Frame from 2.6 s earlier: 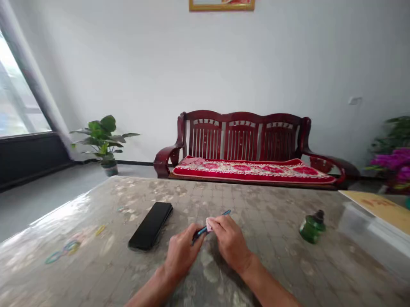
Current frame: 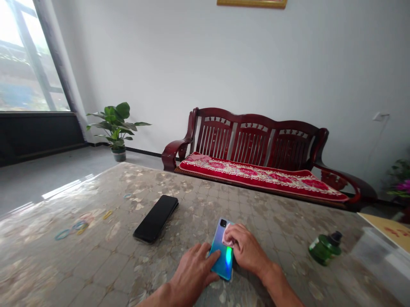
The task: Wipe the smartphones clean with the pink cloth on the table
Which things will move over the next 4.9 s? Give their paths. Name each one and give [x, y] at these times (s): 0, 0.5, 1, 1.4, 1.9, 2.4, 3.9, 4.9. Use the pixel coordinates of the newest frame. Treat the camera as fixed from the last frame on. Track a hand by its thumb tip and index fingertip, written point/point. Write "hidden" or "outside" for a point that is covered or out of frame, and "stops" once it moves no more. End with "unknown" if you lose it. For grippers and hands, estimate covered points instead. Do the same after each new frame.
small pink cloth: [227, 238] [227, 224] [227, 232] [226, 237] [216, 230] [227, 227] [222, 234] [227, 244]
left hand: [216, 278]/[221, 257] [217, 275]/[220, 256] [218, 277]/[222, 259] [219, 277]/[222, 258] [221, 276]/[221, 265] [223, 278]/[218, 269] [220, 272]/[213, 268] [218, 268]/[217, 269]
right hand: [232, 241]/[226, 247] [231, 228]/[226, 233] [232, 240]/[226, 246] [232, 250]/[224, 254] [220, 237]/[213, 240] [232, 234]/[225, 237] [227, 241]/[219, 245] [233, 255]/[224, 257]

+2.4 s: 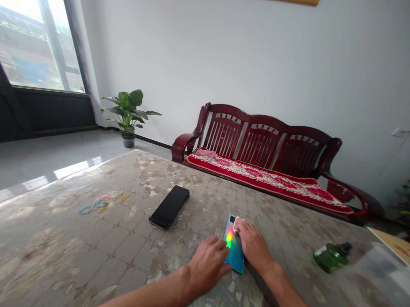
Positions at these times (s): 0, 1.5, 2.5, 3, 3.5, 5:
small pink cloth: [236, 224] [232, 230] [236, 240] [237, 245] [236, 242] [244, 239]
left hand: [231, 271]/[227, 262] [228, 265]/[221, 261] [227, 261]/[225, 262] [225, 257]/[226, 259] [227, 255]/[227, 259] [213, 244]/[219, 226]
right hand: [241, 232]/[234, 233] [236, 238]/[229, 240] [242, 251]/[233, 252] [243, 258]/[235, 259] [240, 250]/[235, 254] [249, 247]/[243, 250]

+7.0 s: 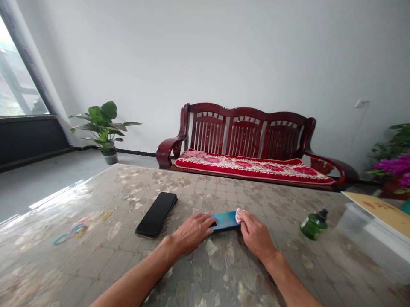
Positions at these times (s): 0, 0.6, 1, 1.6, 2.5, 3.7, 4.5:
blue smartphone: [225, 221] [232, 219] [228, 217] [227, 217] [239, 215] [224, 227] hidden
small pink cloth: [238, 215] [223, 216] [240, 209] [241, 208] [251, 208] [239, 213] [226, 224]
left hand: [213, 231]/[217, 223] [213, 224]/[215, 226] [211, 220]/[214, 219] [212, 213]/[213, 215] [231, 216]/[230, 218] [220, 218]/[227, 216] unknown
right hand: [245, 222]/[236, 221] [229, 225]/[218, 222] [243, 217]/[235, 215] [247, 213]/[240, 213] [258, 213]/[250, 207] [244, 218]/[234, 212] [232, 231]/[222, 227]

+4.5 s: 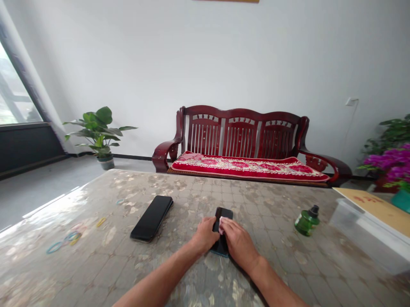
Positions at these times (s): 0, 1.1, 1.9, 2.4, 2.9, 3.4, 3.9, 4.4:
small pink cloth: [222, 225] [225, 215] [221, 210] [218, 216] [214, 214] stops
right hand: [227, 232]/[218, 228] [230, 220]/[221, 221] [225, 215]/[217, 215] [220, 220]/[213, 219] [218, 219]/[210, 218] [219, 214]/[210, 208] [217, 217]/[214, 218] [215, 211]/[213, 214]

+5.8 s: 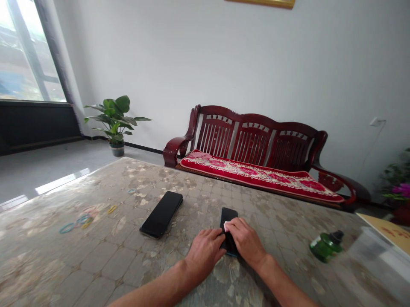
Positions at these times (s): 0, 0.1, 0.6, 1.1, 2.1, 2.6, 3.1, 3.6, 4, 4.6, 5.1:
small pink cloth: [227, 226] [227, 217] [225, 223] [222, 218] [233, 212] [232, 216] [232, 234] [231, 234] [231, 234] [236, 231] [237, 239]
left hand: [224, 250]/[226, 240] [223, 250]/[226, 241] [224, 251]/[226, 243] [224, 251]/[226, 243] [223, 252]/[226, 239] [222, 251]/[226, 239] [222, 250]/[226, 240] [219, 230]/[229, 229] [227, 229]/[240, 225] [210, 241]/[216, 220] [211, 240]/[214, 220]
right hand: [230, 229]/[225, 231] [231, 220]/[226, 223] [229, 224]/[223, 227] [227, 220]/[222, 224] [237, 214]/[231, 216] [238, 220]/[232, 222] [237, 237]/[230, 238] [236, 235]/[229, 237] [236, 236]/[230, 238] [241, 231]/[234, 236] [243, 240]/[237, 245]

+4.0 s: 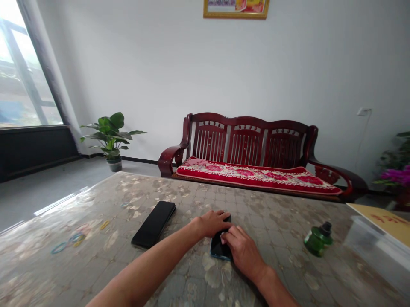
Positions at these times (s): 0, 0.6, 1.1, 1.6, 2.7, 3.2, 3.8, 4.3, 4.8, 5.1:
small pink cloth: [223, 238] [228, 234] [229, 242] [229, 239] [229, 234] [220, 236] [219, 235] [229, 231] [228, 229] [226, 228]
left hand: [221, 233]/[234, 227] [203, 248]/[209, 226] [204, 246]/[207, 225] [208, 241]/[206, 225] stops
right hand: [228, 239]/[222, 242] [233, 234]/[227, 239] [235, 242]/[229, 248] [234, 240]/[227, 244] [234, 236]/[227, 239] [225, 239]/[219, 241] [224, 239]/[218, 241] [233, 233]/[227, 235] [232, 231]/[227, 233] [231, 231]/[225, 232]

